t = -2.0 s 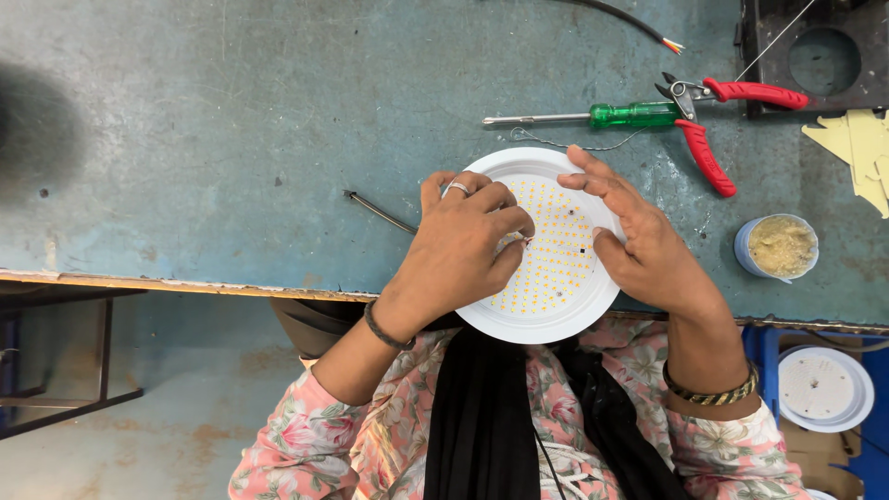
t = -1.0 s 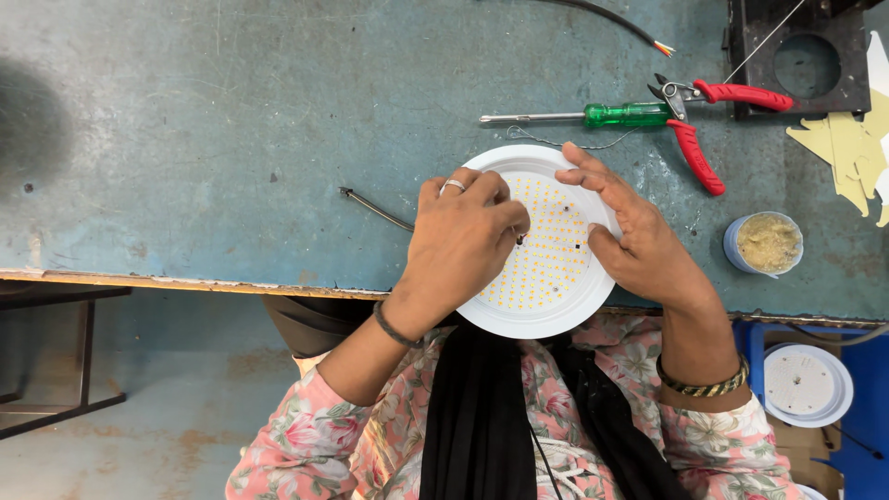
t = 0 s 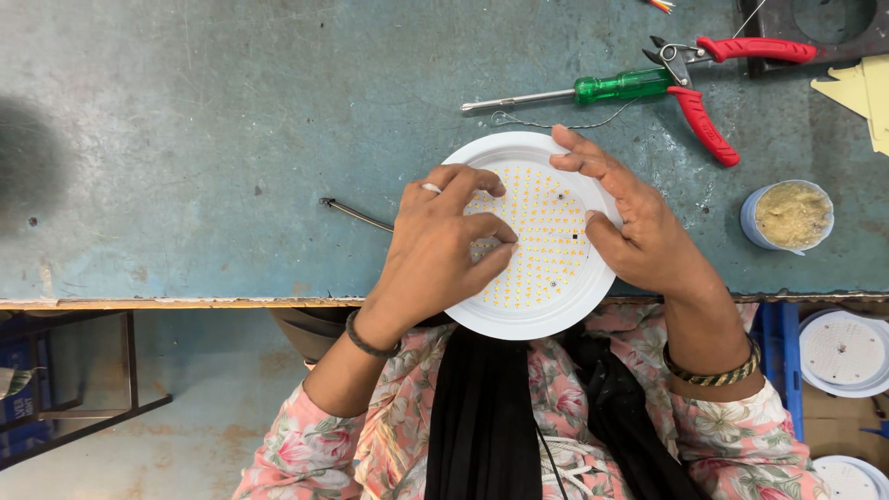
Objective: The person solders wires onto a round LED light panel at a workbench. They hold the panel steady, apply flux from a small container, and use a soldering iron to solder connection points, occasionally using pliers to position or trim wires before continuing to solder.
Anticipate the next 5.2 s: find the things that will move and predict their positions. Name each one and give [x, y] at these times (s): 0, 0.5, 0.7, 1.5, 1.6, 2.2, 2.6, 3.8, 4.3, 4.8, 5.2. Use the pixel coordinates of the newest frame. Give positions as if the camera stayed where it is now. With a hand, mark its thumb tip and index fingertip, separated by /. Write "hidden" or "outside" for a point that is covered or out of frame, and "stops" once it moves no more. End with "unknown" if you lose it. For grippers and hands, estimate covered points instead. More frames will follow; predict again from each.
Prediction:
round white LED light panel: [521, 236] [520, 237] [509, 244] [538, 233] [537, 233] [538, 231] [535, 230] [534, 230] [519, 236] [520, 233] [506, 234]
small blue flux container: [788, 217] [788, 217] [788, 217] [604, 252] [590, 246] [570, 246] [566, 240] [775, 211] stops
left hand: [510, 252]/[505, 242] [506, 244]/[504, 235] [494, 250]/[493, 243] [530, 245]/[524, 232] [529, 242]/[524, 228] [531, 238]/[524, 224] [531, 238]/[524, 220] [519, 237]/[513, 232] [511, 244]/[505, 236] [506, 244]/[503, 237] [492, 248]/[491, 241]
right hand: [596, 218]/[556, 166] [616, 231]/[633, 183] [748, 240]/[873, 200] [586, 280]/[649, 193] [576, 273]/[634, 178] [565, 276]/[612, 180] [556, 271]/[598, 177] [736, 244]/outside outside outside outside

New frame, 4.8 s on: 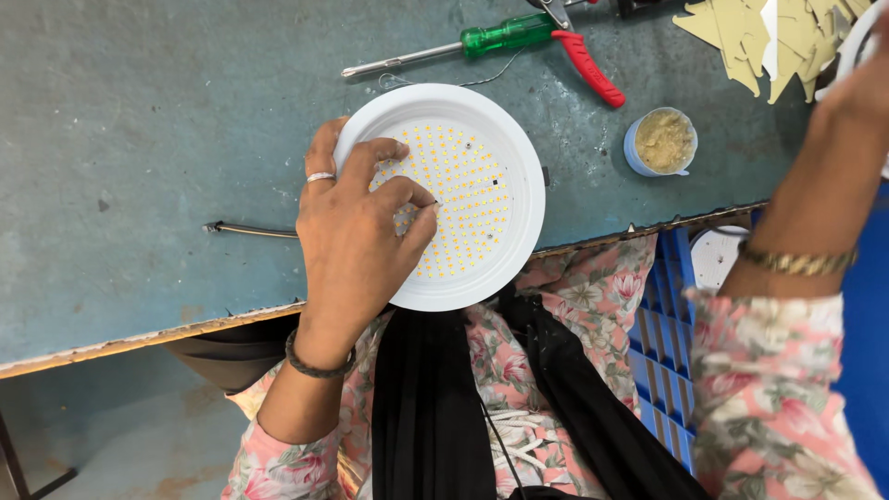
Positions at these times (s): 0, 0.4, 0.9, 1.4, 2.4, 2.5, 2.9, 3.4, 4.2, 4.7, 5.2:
round white LED light panel: [435, 197] [421, 201] [361, 215] [363, 219] [365, 222] [365, 222] [418, 213] [419, 214] [427, 203] stops
blue-handled soldering iron: [848, 13] [779, 94] [684, 26] [705, 36] [726, 26] [723, 26] [731, 31] [759, 36] [760, 122] [639, 212] [608, 229]
left hand: [424, 211]/[419, 205] [410, 218]/[407, 211] [354, 225]/[348, 215] [355, 228]/[351, 215] [360, 231]/[354, 219] [359, 230]/[355, 217] [411, 223]/[403, 213] [411, 223]/[403, 213] [414, 213]/[407, 208] [416, 210]/[409, 202] [416, 206]/[410, 203]
right hand: outside [804, 82]/[793, 83] [660, 1]/[654, 12] [679, 14]/[673, 27] [707, 4]/[696, 15] [706, 5]/[694, 13] [716, 9]/[706, 16] [754, 10]/[739, 23] [782, 106]/[752, 120] [631, 206]/[638, 189] [571, 230]/[607, 213]

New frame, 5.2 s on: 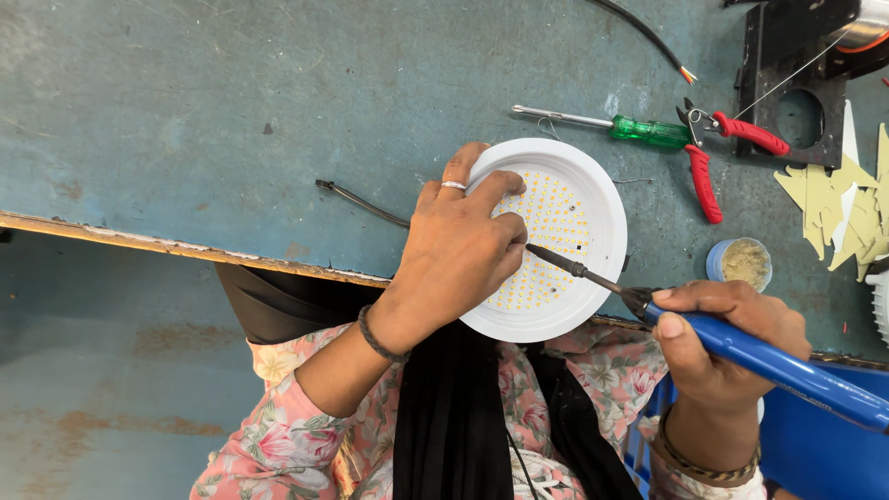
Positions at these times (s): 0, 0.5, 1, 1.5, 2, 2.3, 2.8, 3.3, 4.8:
blue-handled soldering iron: [692, 326] [702, 319] [696, 315] [789, 289] [813, 221] [811, 221] [853, 262] [714, 298] [679, 273]
left hand: [515, 242]/[510, 238] [513, 247]/[509, 240] [514, 246]/[510, 241] [513, 244]/[508, 236] [506, 250]/[500, 243] [506, 251]/[501, 245] [511, 250]/[502, 241] [515, 242]/[510, 235] [517, 238]/[529, 214]
right hand: [662, 315]/[689, 312] [669, 302]/[688, 295] [656, 294]/[665, 281] [818, 284]/[809, 285] [818, 199]/[809, 207] [814, 199]/[800, 203] [867, 242]/[843, 251] [691, 276]/[690, 275] [656, 303]/[687, 263]

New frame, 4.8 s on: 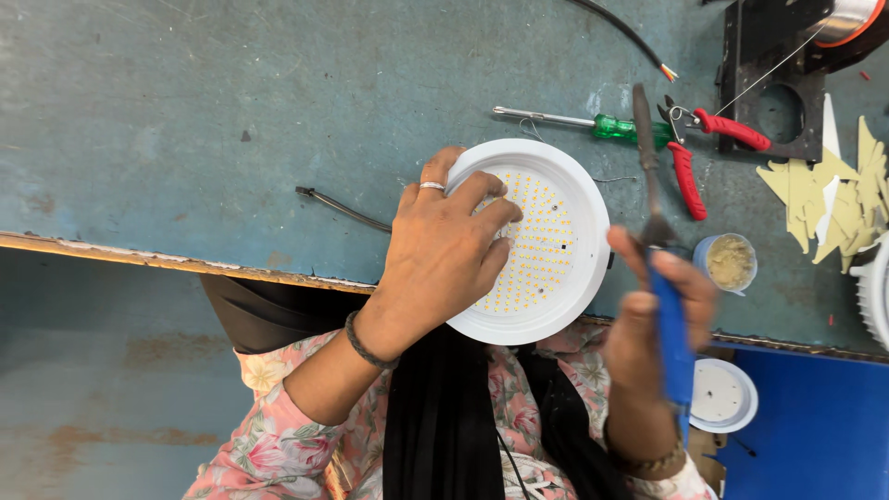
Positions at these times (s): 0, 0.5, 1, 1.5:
round white LED light panel: [511, 242] [510, 235] [522, 248] [523, 256]
blue-handled soldering iron: [663, 271] [603, 222] [635, 215] [627, 211]
left hand: [501, 240]/[513, 215] [498, 235]/[513, 193] [483, 249]/[508, 226] [492, 262]/[501, 242]
right hand: [641, 301]/[670, 260] [570, 268]/[593, 227] [575, 266]/[630, 224] [583, 269]/[620, 222]

